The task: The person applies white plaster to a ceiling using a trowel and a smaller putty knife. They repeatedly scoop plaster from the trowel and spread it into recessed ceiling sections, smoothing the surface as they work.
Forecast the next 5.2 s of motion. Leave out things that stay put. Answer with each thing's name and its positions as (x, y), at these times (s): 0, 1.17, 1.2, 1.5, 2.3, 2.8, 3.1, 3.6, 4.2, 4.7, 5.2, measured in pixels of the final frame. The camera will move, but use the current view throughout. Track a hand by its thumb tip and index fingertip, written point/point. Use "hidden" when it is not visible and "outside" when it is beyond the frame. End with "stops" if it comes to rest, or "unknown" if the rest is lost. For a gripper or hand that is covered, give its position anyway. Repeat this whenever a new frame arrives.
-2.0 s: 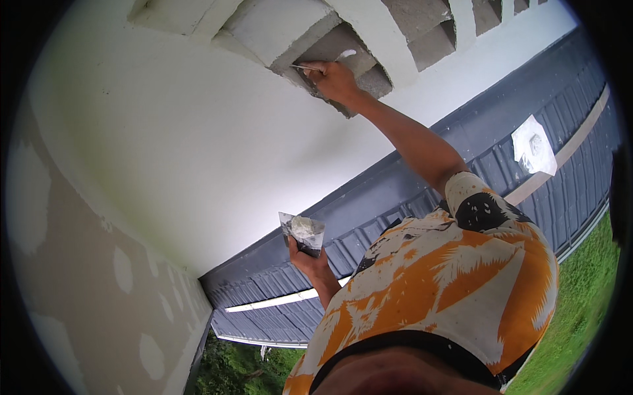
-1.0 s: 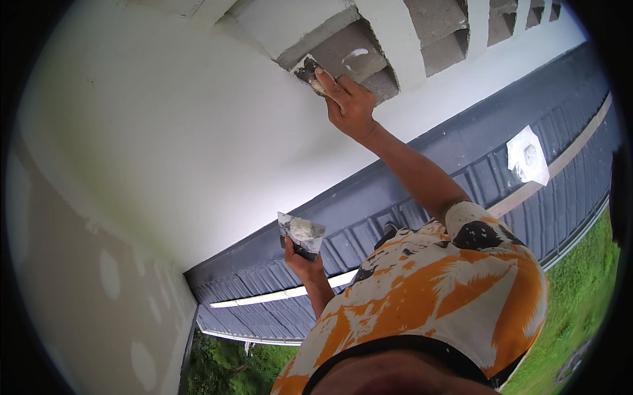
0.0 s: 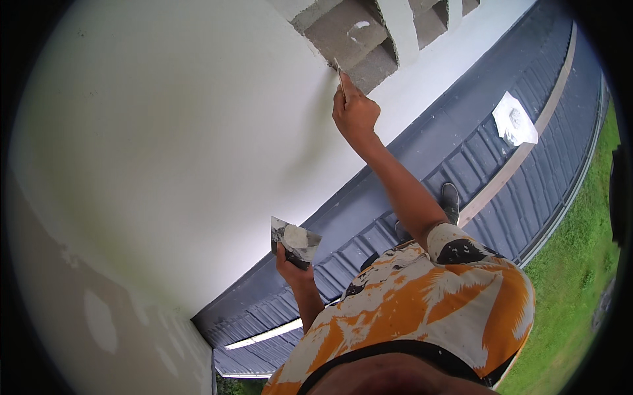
wide metal trowel with plaster: (295, 241) (291, 214) (289, 211) (242, 205) (156, 174) (158, 171) (160, 177) (156, 179) (149, 207) (150, 213) (150, 206)
small putty knife: (339, 73) (339, 210) (337, 204) (365, 97) (324, 78) (329, 64) (335, 84) (357, 85) (342, 79) (342, 70) (347, 103)
left hand: (278, 244)/(281, 231) (267, 211)/(271, 198) (265, 211)/(269, 198) (212, 193)/(218, 177) (128, 150)/(143, 131) (128, 150)/(144, 135) (131, 156)/(145, 140) (124, 156)/(136, 138) (117, 182)/(135, 181) (120, 185)/(137, 183) (121, 180)/(136, 174)
right hand: (337, 91)/(340, 74) (359, 192)/(339, 202) (359, 189)/(340, 197) (369, 109)/(364, 96) (318, 95)/(324, 85) (335, 90)/(334, 69) (349, 106)/(337, 93) (361, 99)/(360, 82) (345, 86)/(338, 75) (346, 77)/(340, 67) (356, 112)/(350, 102)

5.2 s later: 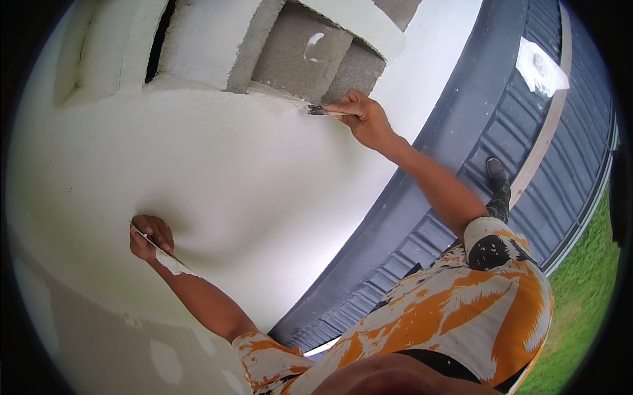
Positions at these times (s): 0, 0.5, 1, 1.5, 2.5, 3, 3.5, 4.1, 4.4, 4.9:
wide metal trowel with plaster: (163, 253) (293, 175) (184, 223) (187, 233) (192, 230) (192, 227) stops
small putty knife: (324, 111) (307, 173) (281, 83) (285, 78) (277, 84) (274, 83) (270, 82) (288, 84) (267, 79) (270, 81)
left hand: (137, 238)/(147, 232) (280, 175)/(287, 162) (159, 200)/(171, 196) (160, 214)/(174, 213) (165, 210)/(176, 209) (165, 207)/(178, 202) (165, 210)/(178, 207) (169, 212)/(178, 207) (167, 207)/(178, 206) (168, 203)/(178, 201)
right hand: (339, 116)/(326, 109) (340, 174)/(311, 171) (293, 88)/(281, 82) (300, 85)/(288, 77) (298, 87)/(286, 80) (290, 86)/(279, 81) (297, 85)/(279, 81) (311, 86)/(296, 80) (290, 79)/(270, 79) (298, 81)/(279, 80)

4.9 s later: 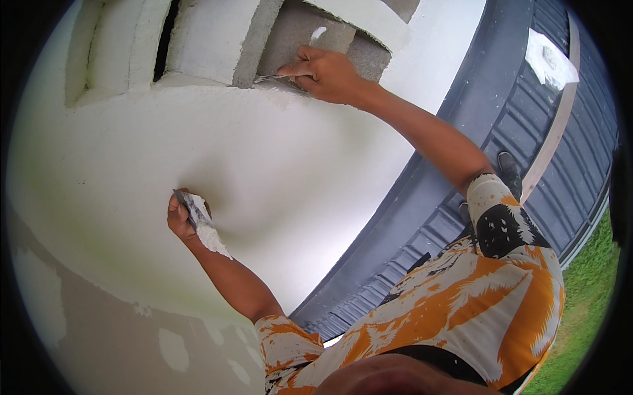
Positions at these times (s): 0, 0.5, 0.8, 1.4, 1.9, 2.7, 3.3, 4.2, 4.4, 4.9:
wide metal trowel with plaster: (202, 222) (201, 224) (201, 222) (309, 183) (315, 255) (341, 254) (339, 227) (342, 189) (327, 198) (326, 233)
small putty knife: (273, 77) (315, 82) (334, 100) (316, 169) (281, 84) (283, 79) (307, 80) (331, 171) (350, 154) (291, 72)
left hand: (176, 203)/(186, 200) (174, 207)/(187, 203) (179, 207)/(187, 195) (298, 182)/(300, 171) (306, 253)/(309, 242) (334, 250)/(334, 240) (332, 227)/(332, 216) (340, 191)/(339, 181) (328, 200)/(326, 188) (324, 233)/(322, 222)
right hand: (301, 76)/(282, 76) (335, 89)/(323, 81) (347, 105)/(333, 99) (350, 163)/(320, 166) (299, 87)/(283, 80) (306, 76)/(288, 74) (332, 85)/(313, 77) (356, 172)/(332, 169) (369, 148)/(349, 145) (298, 75)/(289, 71)

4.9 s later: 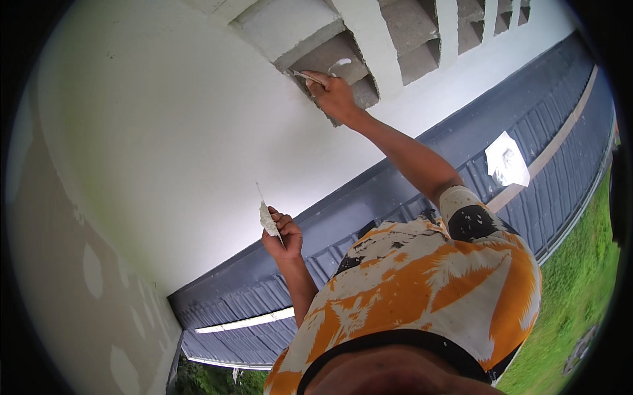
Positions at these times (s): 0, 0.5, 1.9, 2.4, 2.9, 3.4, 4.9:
wide metal trowel with plaster: (268, 217) (290, 179) (274, 234) (267, 232) (274, 231) (278, 221) (278, 199)
small putty knife: (308, 77) (303, 141) (293, 87) (298, 78) (295, 92) (307, 90) (331, 133)
left hand: (266, 217)/(269, 207) (285, 182)/(287, 170) (259, 237)/(264, 226) (254, 234)/(259, 223) (257, 232)/(263, 221) (262, 222)/(268, 210) (256, 199)/(259, 185)
right hand: (312, 83)/(306, 74) (321, 151)/(304, 137) (305, 95)/(296, 85) (310, 87)/(303, 78) (310, 109)/(297, 91) (311, 96)/(304, 83) (339, 147)/(334, 135)

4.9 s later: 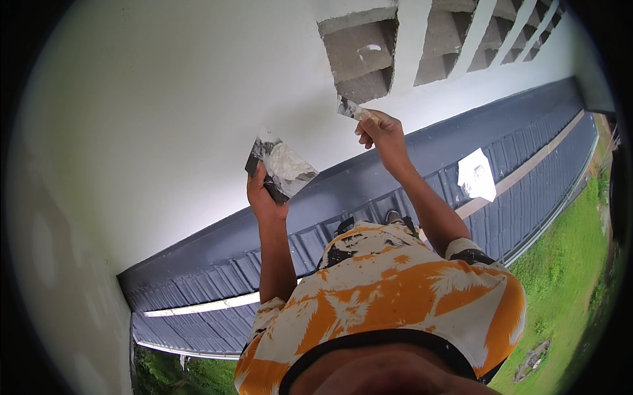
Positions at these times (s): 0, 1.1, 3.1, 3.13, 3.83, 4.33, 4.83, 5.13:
wide metal trowel with plaster: (281, 167) (270, 159) (333, 238) (333, 237) (336, 234) (335, 229) stops
small putty knife: (353, 110) (385, 80) hidden hidden (394, 38) (389, 20) stops
left hand: (258, 163)/(262, 149) (253, 150)/(261, 144) (319, 240)/(322, 234) (320, 240)/(323, 235) (322, 236)/(325, 231) (323, 231)/(325, 225) stops
right hand: (359, 125)/(355, 113) (392, 87)/(391, 81) (392, 36)/(396, 36) (393, 37)/(396, 37) (405, 55)/(406, 53) (393, 48)/(394, 47) (385, 46)/(384, 46) (384, 52)/(377, 48)

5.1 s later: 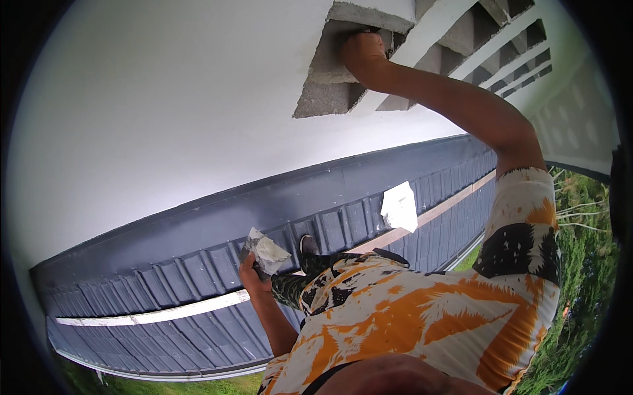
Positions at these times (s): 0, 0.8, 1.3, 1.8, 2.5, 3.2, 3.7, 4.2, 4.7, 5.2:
wide metal trowel with plaster: (264, 252) (262, 252) (269, 196) (274, 175) (223, 169) (213, 171) (218, 175) (247, 178) (218, 165) (151, 91)
small putty knife: (383, 39) (375, 49) (352, 163) (339, 161) (300, 208) (293, 178) (315, 175) (296, 192) (308, 183) (384, 94)
left hand: (252, 254)/(253, 245) (248, 253)/(250, 244) (247, 191)/(248, 181) (253, 156)/(258, 145) (210, 152)/(213, 145) (187, 166)/(195, 151) (192, 166)/(196, 150) (216, 170)/(230, 160) (197, 147)/(202, 138) (121, 57)/(142, 44)
right hand: (368, 69)/(362, 63) (372, 81)/(368, 75) (372, 166)/(359, 157) (371, 171)/(349, 164) (338, 208)/(306, 207) (329, 192)/(304, 179) (339, 197)/(324, 183) (321, 214)/(304, 195) (361, 202)/(317, 189) (392, 110)/(385, 93)

